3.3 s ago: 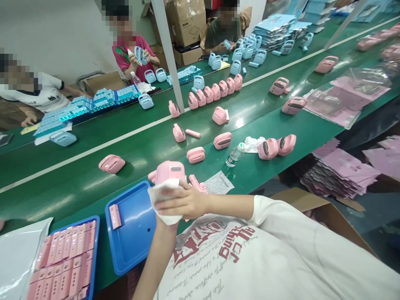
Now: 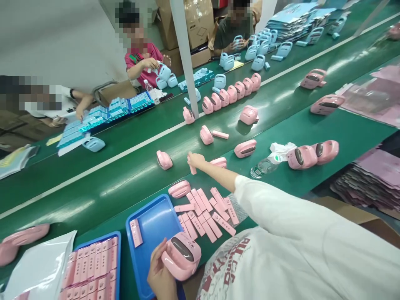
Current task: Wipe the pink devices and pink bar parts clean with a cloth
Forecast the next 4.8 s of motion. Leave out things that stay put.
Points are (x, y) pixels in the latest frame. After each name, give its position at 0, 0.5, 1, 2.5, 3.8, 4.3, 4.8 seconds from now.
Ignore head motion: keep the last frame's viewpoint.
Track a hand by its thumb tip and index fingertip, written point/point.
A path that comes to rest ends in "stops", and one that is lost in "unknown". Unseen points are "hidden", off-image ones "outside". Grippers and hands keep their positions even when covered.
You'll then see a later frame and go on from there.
white wiping cloth: (191, 157) (184, 164) hidden (233, 203) (217, 175) (195, 205) (218, 203)
pink device with handle: (182, 255) (170, 266) (178, 255) (212, 223) (211, 229) (184, 226) (183, 230)
pink bar part: (192, 165) (236, 175) stops
left hand: (170, 249)/(167, 247) (153, 259)/(150, 258) (170, 233)/(161, 236) (210, 231)/(195, 212) (219, 235)/(187, 211) (206, 227)/(177, 209) (178, 238)/(164, 218)
right hand: (188, 162)/(189, 158) (182, 157)/(181, 158) unknown

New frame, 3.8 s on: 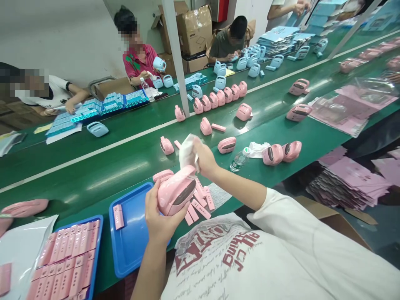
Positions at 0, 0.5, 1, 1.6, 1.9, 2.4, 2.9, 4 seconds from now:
white wiping cloth: (188, 152) (167, 175) (187, 175) (197, 165) (167, 191) (188, 165) (195, 165) (181, 173)
pink device with handle: (177, 191) (158, 191) (154, 186) (168, 181) (174, 167) (169, 177) (174, 177) (164, 177)
left hand: (186, 202)/(160, 179) (176, 195)/(155, 182) (149, 195)/(140, 183) (145, 186)/(155, 178) (159, 182)/(170, 174) (157, 181)/(170, 170) (149, 180)/(167, 173) (148, 180)/(149, 178)
right hand: (199, 133)/(187, 150) (171, 197)/(158, 187) (196, 166)/(180, 162) (197, 154)/(187, 152) (175, 204)/(159, 209) (184, 168)/(172, 167) (187, 163)/(179, 170) (178, 185)/(171, 176)

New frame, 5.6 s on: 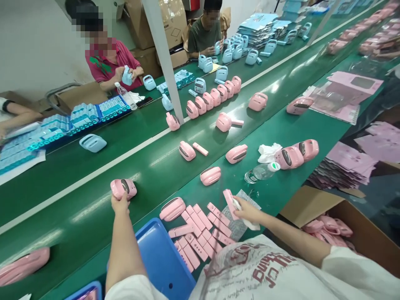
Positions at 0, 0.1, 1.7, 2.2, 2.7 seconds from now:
white wiping cloth: (248, 217) (227, 202) (222, 245) (234, 224) (215, 291)
pink device with handle: (124, 188) (135, 186) stops
pink device with handle: (173, 209) (173, 209) (197, 253) (197, 265) (197, 280)
pink bar part: (231, 203) (213, 193) (187, 200) stops
right hand: (235, 212)/(229, 197) (218, 202)/(211, 188) (217, 255)/(195, 236) (244, 250)/(206, 217) outside/(198, 278)

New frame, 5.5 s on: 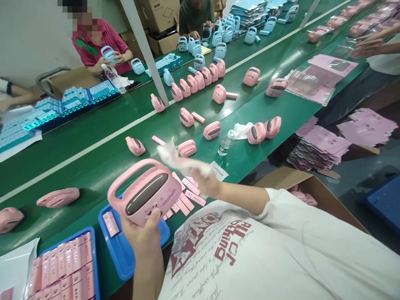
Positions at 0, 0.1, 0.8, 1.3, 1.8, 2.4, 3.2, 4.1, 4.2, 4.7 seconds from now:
white wiping cloth: (181, 161) (188, 152) (160, 193) (161, 162) (158, 187) (176, 157) (172, 156) (195, 184) (199, 184) (198, 188)
pink device with handle: (147, 194) (145, 196) (167, 200) (158, 184) (149, 174) (163, 186) (168, 180) (163, 194) (154, 189) (114, 166)
left hand: (158, 202)/(137, 188) (151, 207)/(137, 188) (176, 199)/(155, 175) (156, 188)/(153, 178) (144, 185)/(161, 174) (150, 194)/(151, 176) (149, 187)/(151, 173) (162, 193)/(159, 192) (156, 191)/(152, 190) (120, 169)/(117, 169)
right hand: (181, 178)/(165, 178) (195, 150)/(174, 156) (154, 188)/(152, 183) (170, 166)/(151, 160) (170, 206)/(155, 208) (166, 155)/(154, 166) (163, 156)/(159, 163) (193, 176)/(192, 174) (196, 177)/(195, 173) (190, 181)/(194, 178)

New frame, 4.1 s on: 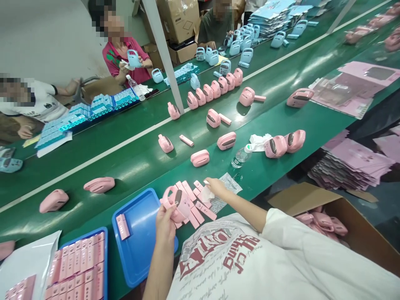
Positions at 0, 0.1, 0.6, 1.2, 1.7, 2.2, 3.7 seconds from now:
white wiping cloth: (207, 194) (210, 195) (210, 198) (164, 174) (179, 181) (184, 180) (243, 151)
pink device with handle: (176, 204) (167, 198) (131, 170) (132, 168) (145, 160) stops
pink device with handle: (99, 184) (99, 184) (99, 184) (99, 184) (107, 180) (117, 187) (174, 217)
pink bar part: (199, 187) (199, 187) (197, 182) (139, 157) (168, 162) stops
left hand: (175, 202)/(171, 201) (168, 199)/(164, 198) (135, 172)/(132, 172) (136, 173)/(133, 172) (108, 183)/(104, 176) (112, 193)/(116, 185) (169, 220)/(169, 210)
right hand: (205, 185)/(203, 183) (208, 187)/(207, 183) (201, 190)/(205, 187) (160, 170)/(162, 168) (174, 170)/(175, 174) (181, 173)/(181, 170) (249, 152)/(242, 143)

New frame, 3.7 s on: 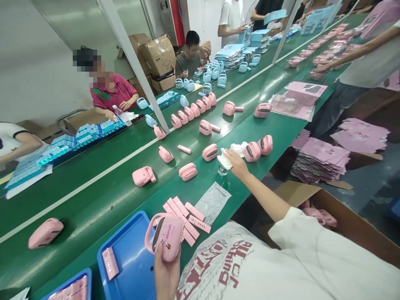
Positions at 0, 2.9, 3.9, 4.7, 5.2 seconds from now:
white wiping cloth: (225, 161) (234, 157) (164, 231) (164, 240) (163, 195)
pink device with handle: (166, 236) (149, 250) (153, 222) (163, 231) (160, 225)
clear plastic bottle: (224, 167) (229, 168) (222, 177) stops
left hand: (162, 241)/(162, 232) (160, 260)/(142, 248) (169, 244)/(153, 233) (182, 239)/(146, 215) (153, 223)/(155, 215)
right hand: (230, 161)/(222, 153) (235, 154)/(234, 150) (173, 263)/(156, 264) (153, 229)/(151, 225) (164, 200)/(154, 197)

